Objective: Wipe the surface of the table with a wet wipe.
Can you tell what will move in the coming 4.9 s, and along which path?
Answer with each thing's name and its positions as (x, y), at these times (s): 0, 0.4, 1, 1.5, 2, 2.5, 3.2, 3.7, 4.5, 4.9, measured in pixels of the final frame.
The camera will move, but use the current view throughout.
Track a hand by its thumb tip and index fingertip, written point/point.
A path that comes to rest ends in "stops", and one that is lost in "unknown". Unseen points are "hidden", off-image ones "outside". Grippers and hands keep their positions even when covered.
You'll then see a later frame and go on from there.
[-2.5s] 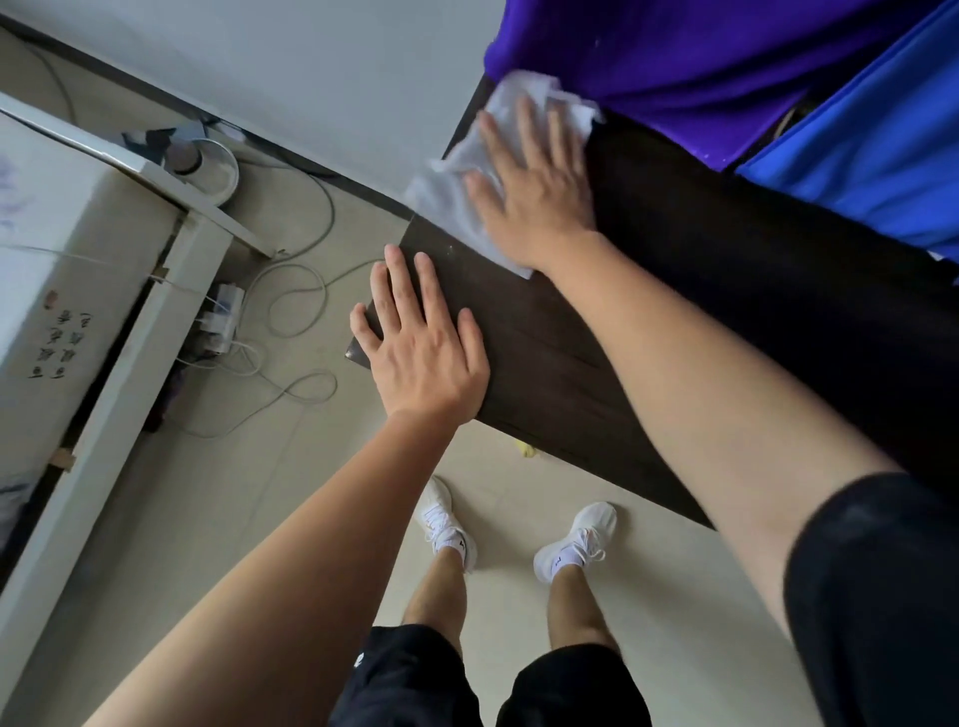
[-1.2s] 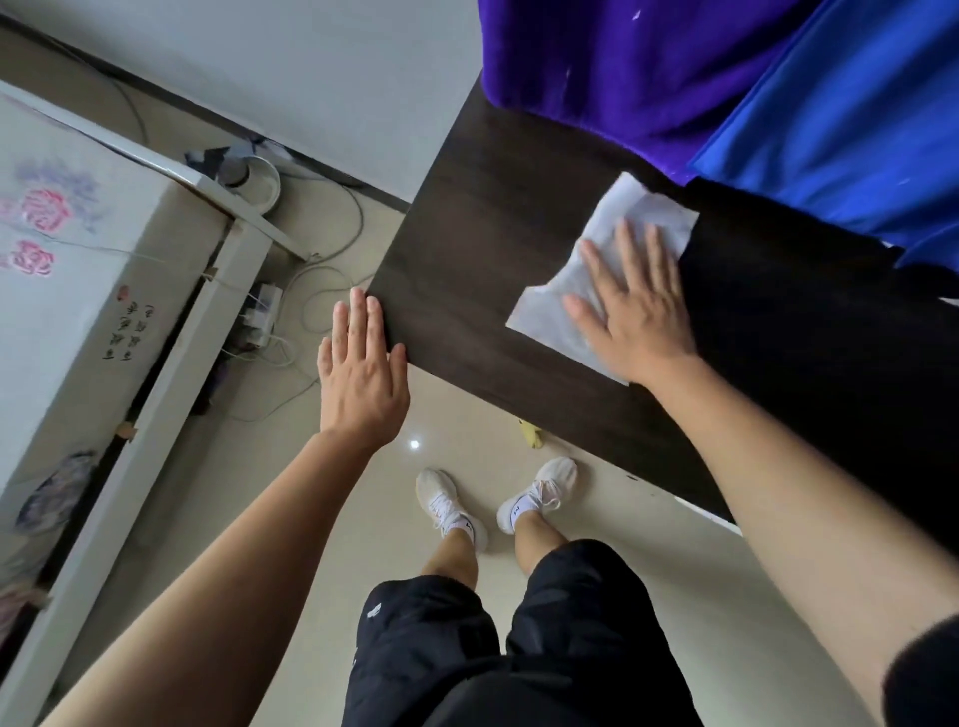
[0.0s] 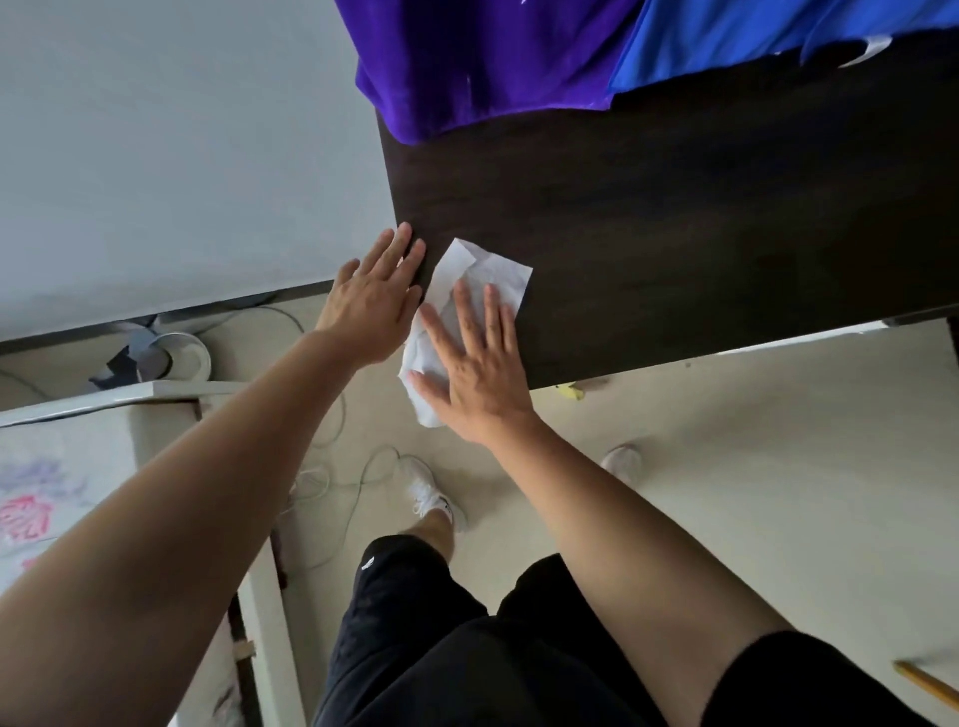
white wet wipe: (465, 327) (662, 269) (824, 286) outside outside outside outside outside outside outside
left hand: (413, 286)/(414, 241) (430, 277)/(418, 232) (677, 267)/(672, 228) (819, 234)/(789, 191) (890, 220)/(877, 180) (925, 206)/(918, 168) outside outside outside outside
right hand: (415, 374)/(430, 308) (617, 277)/(660, 231) (770, 303)/(823, 257) outside outside outside outside outside outside outside

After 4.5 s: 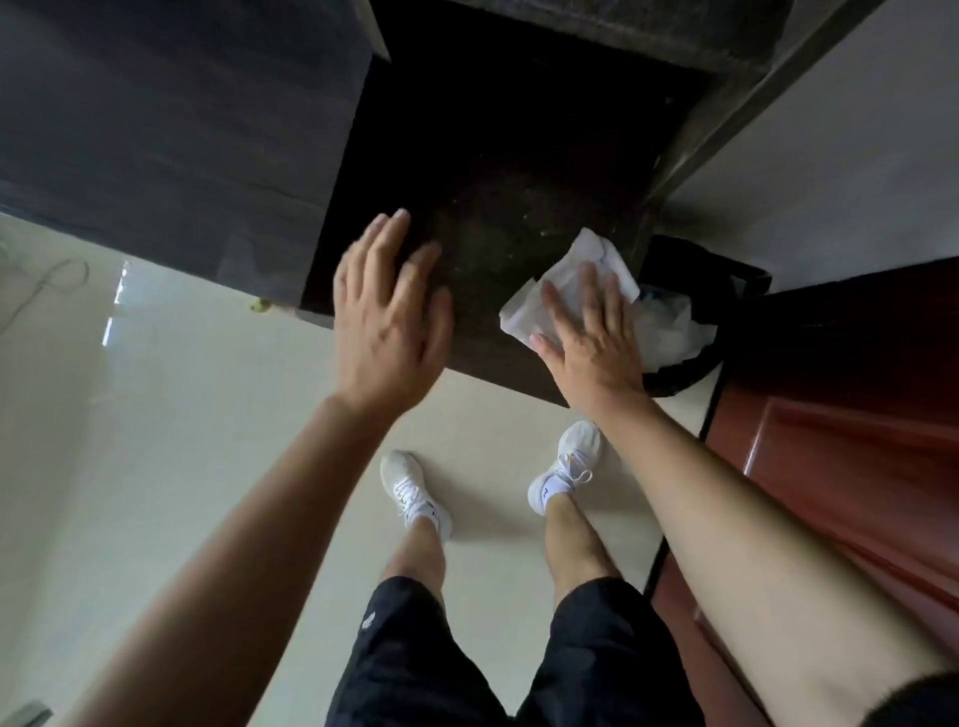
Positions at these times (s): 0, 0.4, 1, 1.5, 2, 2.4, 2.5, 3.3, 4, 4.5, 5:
white wet wipe: (572, 294) (552, 293) (490, 241) (472, 176) (463, 187) (569, 208) (571, 177) (568, 299) (461, 293) (517, 333) (442, 181)
left hand: (433, 286)/(423, 247) (448, 364)/(432, 333) (462, 357)/(439, 325) (462, 356)/(441, 320) (441, 363)/(429, 330) (429, 359)/(420, 343) (430, 356)/(420, 343) (433, 367)/(421, 342) (377, 387)/(366, 344) (394, 385)/(391, 343) (403, 379)/(398, 341)
right hand: (537, 338)/(550, 288) (523, 343)/(527, 287) (469, 295)/(471, 245) (444, 227)/(448, 175) (433, 235)/(434, 183) (534, 259)/(549, 201) (533, 220)/(554, 164) (534, 338)/(559, 285) (435, 341)/(433, 291) (494, 384)/(496, 337) (413, 228)/(409, 180)

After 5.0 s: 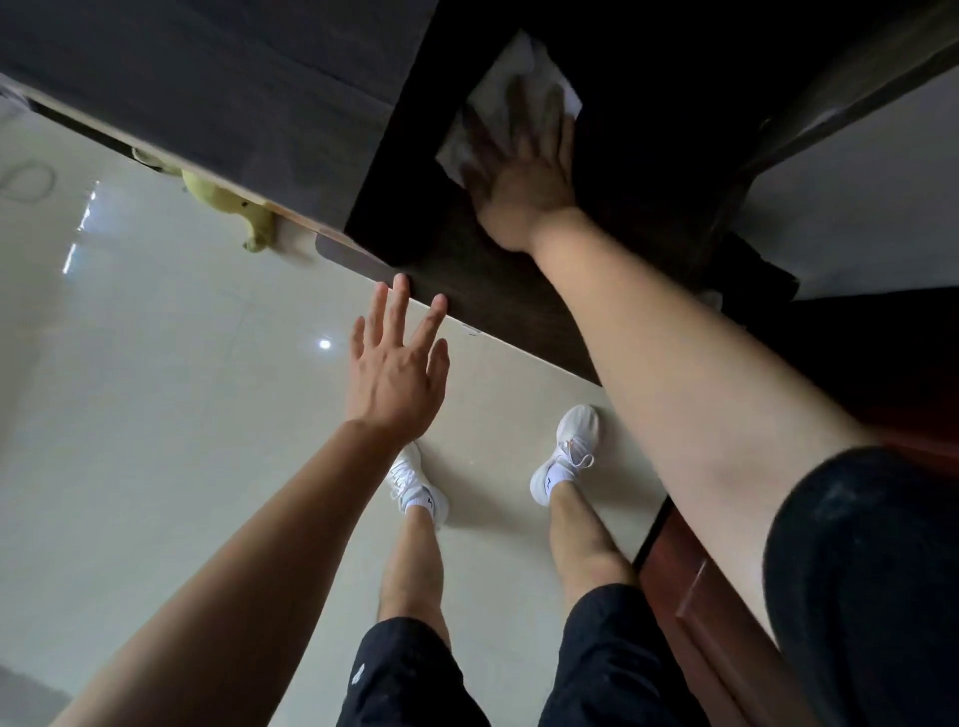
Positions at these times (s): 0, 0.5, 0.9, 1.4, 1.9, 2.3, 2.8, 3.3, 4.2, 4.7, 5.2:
white wet wipe: (511, 115) (681, 246) (624, 336) (613, 205) (580, 318) (646, 259) outside outside outside outside outside
left hand: (436, 342)/(434, 298) (496, 323)/(489, 283) (505, 323)/(495, 269) (517, 322)/(505, 259) (483, 345)/(487, 291) (470, 294)/(495, 222) outside (542, 4)/outside (453, 118)/outside (457, 115)/outside (462, 109)/outside
right hand: (469, 168)/(471, 110) (636, 280)/(677, 232) (580, 379)/(618, 326) (544, 251)/(597, 189) (578, 336)/(586, 327) (654, 244)/(665, 228) outside outside outside outside outside

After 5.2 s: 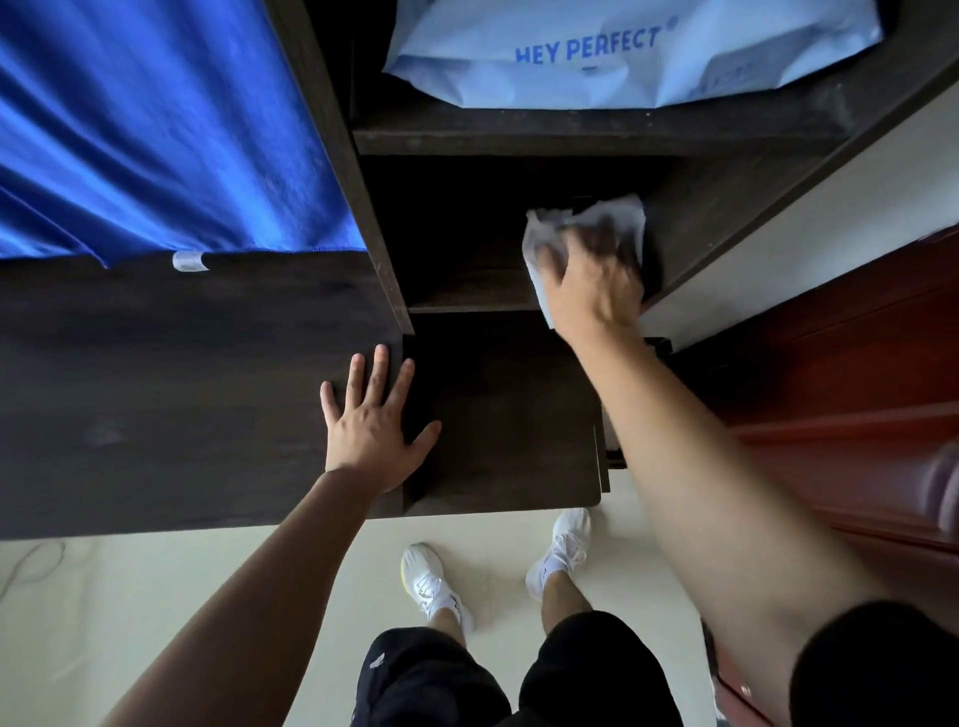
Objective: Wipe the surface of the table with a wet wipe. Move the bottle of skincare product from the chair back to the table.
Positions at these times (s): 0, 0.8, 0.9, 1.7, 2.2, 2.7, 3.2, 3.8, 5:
white wet wipe: (581, 247) (521, 225) (474, 240) (543, 262) (518, 261) (543, 287) (709, 423) (661, 405) hidden
left hand: (435, 419)/(404, 357) (433, 420)/(403, 356) (434, 422)/(403, 356) (436, 418)/(403, 353) (433, 420)/(404, 353) (427, 448)/(408, 374) (583, 478)/(574, 415) (605, 455)/(581, 399) unknown
right hand: (545, 249)/(566, 233) (472, 236)/(483, 208) (432, 277)/(428, 245) (494, 289)/(499, 269) (471, 289)/(482, 262) (519, 306)/(528, 307) (705, 425)/(707, 430) (654, 414)/(667, 396) unknown

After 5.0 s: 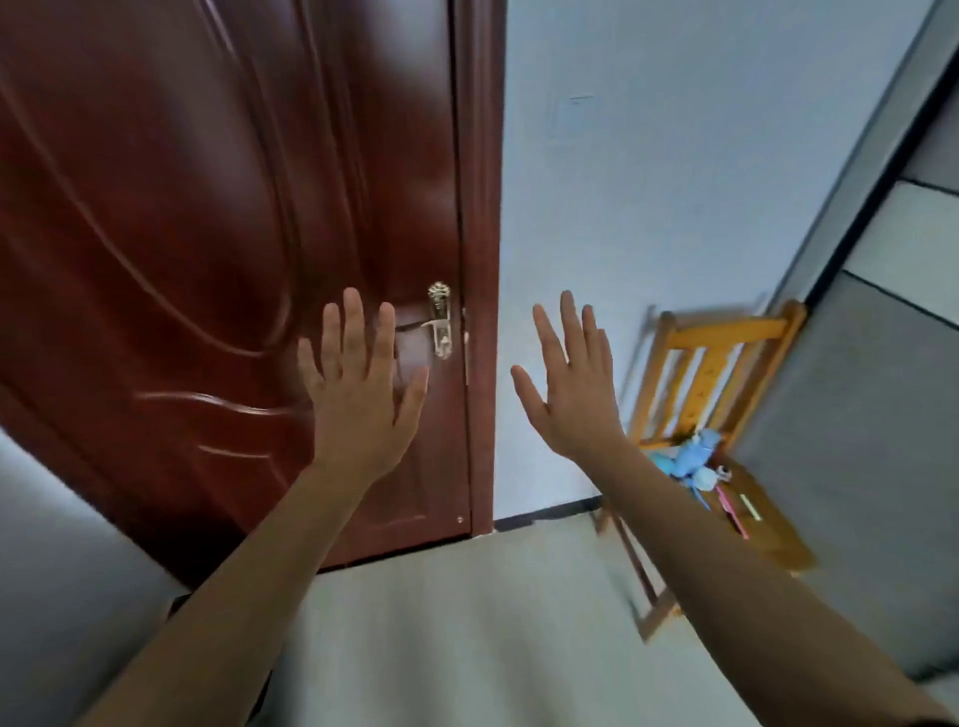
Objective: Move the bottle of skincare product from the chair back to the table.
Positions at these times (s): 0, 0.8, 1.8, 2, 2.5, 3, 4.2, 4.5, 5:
blue bottle with white pump: (686, 459) (686, 459) (686, 459) (686, 459) (686, 455) (706, 406) outside hidden hidden
blue cylindrical bottle with flat cap: (701, 448) (701, 448) (701, 448) (701, 448) (703, 445) (746, 381) outside outside outside
left hand: (419, 370)/(383, 308) (787, 385)/(762, 341) (724, 430)/(695, 413) (705, 454)/(681, 436) (699, 455)/(683, 446) (724, 404)/(695, 392) outside unknown
right hand: (519, 367)/(539, 311) (844, 383)/(877, 338) (741, 412)/(736, 395) (723, 439)/(722, 418) (706, 447)/(707, 431) (752, 382)/(747, 361) outside outside outside

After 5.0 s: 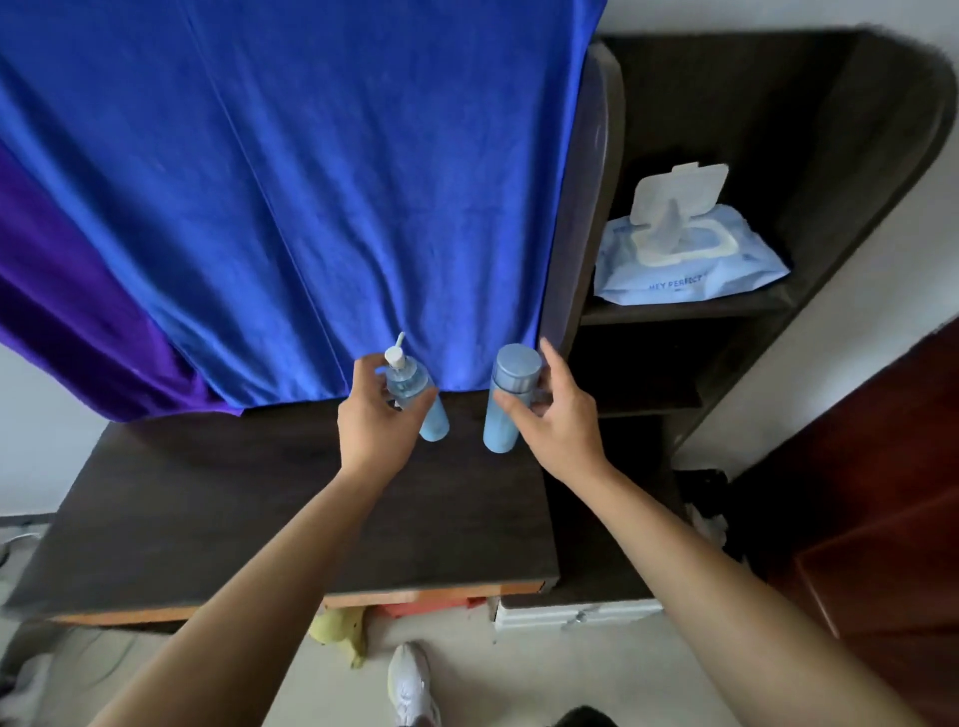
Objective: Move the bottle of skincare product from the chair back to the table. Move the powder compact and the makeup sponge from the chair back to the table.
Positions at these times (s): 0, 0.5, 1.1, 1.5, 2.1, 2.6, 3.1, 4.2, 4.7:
blue bottle with white pump: (417, 396) (432, 386) (447, 388) (450, 388) (450, 388) hidden hidden hidden hidden
blue cylindrical bottle with flat cap: (509, 397) (493, 383) (495, 380) (494, 381) (494, 381) hidden hidden hidden hidden
left hand: (432, 388)/(394, 367) (445, 387)/(428, 374) (456, 402)/(448, 377) (450, 399)/(427, 361) (524, 459)/(531, 405) unknown
right hand: (497, 393)/(540, 339) (486, 394)/(511, 365) (487, 392)/(509, 364) (488, 395)/(521, 360) (591, 545)/(651, 520) unknown

